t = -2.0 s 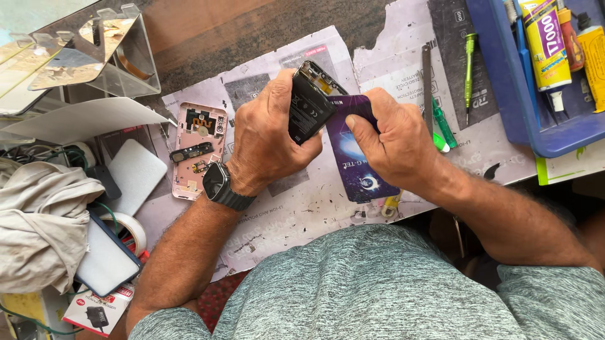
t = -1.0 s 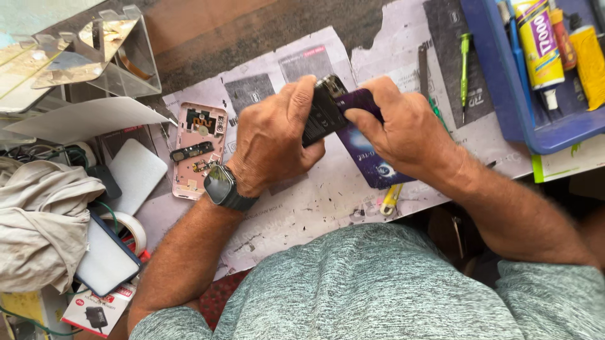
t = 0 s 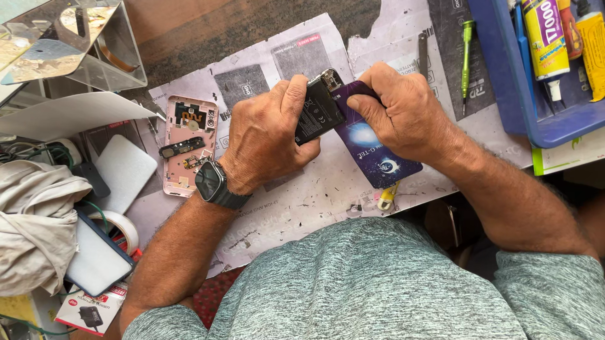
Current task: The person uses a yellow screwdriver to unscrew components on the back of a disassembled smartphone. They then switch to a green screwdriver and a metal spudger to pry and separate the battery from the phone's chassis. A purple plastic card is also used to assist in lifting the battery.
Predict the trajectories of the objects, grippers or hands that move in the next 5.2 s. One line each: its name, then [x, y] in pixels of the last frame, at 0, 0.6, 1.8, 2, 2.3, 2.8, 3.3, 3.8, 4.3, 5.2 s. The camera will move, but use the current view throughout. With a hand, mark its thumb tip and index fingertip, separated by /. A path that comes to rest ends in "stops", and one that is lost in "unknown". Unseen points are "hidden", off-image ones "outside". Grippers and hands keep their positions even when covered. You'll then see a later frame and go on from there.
opened smartphone with black battery: [314, 110] [309, 104] [307, 107] [296, 128] [294, 118] [293, 125] [291, 125] [293, 129] [297, 134] [297, 134]
purple plastic card: [373, 136] [364, 134] [370, 126] [368, 129] [364, 116] [363, 124] [354, 124] [355, 126] [360, 136] [352, 141]
left hand: [309, 132]/[303, 75] [305, 124]/[297, 68] [313, 140]/[303, 90] [291, 112]/[319, 112] [272, 77]/[321, 96] [272, 82]/[319, 104] [272, 85]/[318, 104] [276, 91]/[320, 122] [282, 97]/[324, 129] [287, 97]/[322, 134]
right hand: [351, 99]/[363, 98] [347, 92]/[360, 94] [360, 97]/[365, 92] [358, 101]/[357, 93] [351, 94]/[352, 94] [344, 96]/[356, 99] [337, 98]/[341, 89] [338, 102]/[342, 95] [335, 111]/[347, 98] [331, 118]/[344, 107]

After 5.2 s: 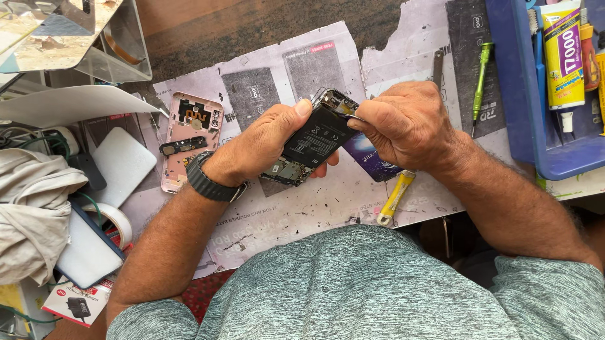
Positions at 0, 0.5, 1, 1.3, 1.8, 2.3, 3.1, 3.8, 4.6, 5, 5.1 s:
opened smartphone with black battery: [311, 138] [312, 139] [312, 140] [312, 141] [318, 146] [315, 149] [309, 147] [307, 137] [302, 124] stops
purple plastic card: [367, 149] [368, 151] [368, 151] [368, 151] [372, 154] [372, 145] [362, 145] [367, 124] [363, 116] stops
left hand: [305, 100]/[335, 139] [305, 101]/[335, 142] [308, 101]/[336, 144] [310, 103]/[335, 147] [316, 109]/[340, 149] [312, 109]/[337, 150] [305, 112]/[329, 155] [297, 95]/[338, 127] [278, 79]/[330, 105] stops
right hand: [347, 124]/[362, 115] [347, 124]/[359, 116] [346, 124]/[357, 114] [345, 125]/[357, 116] [341, 126]/[354, 114] [354, 119]/[364, 106] [349, 118]/[356, 109] [357, 98]/[367, 79] [364, 100]/[378, 94] stops

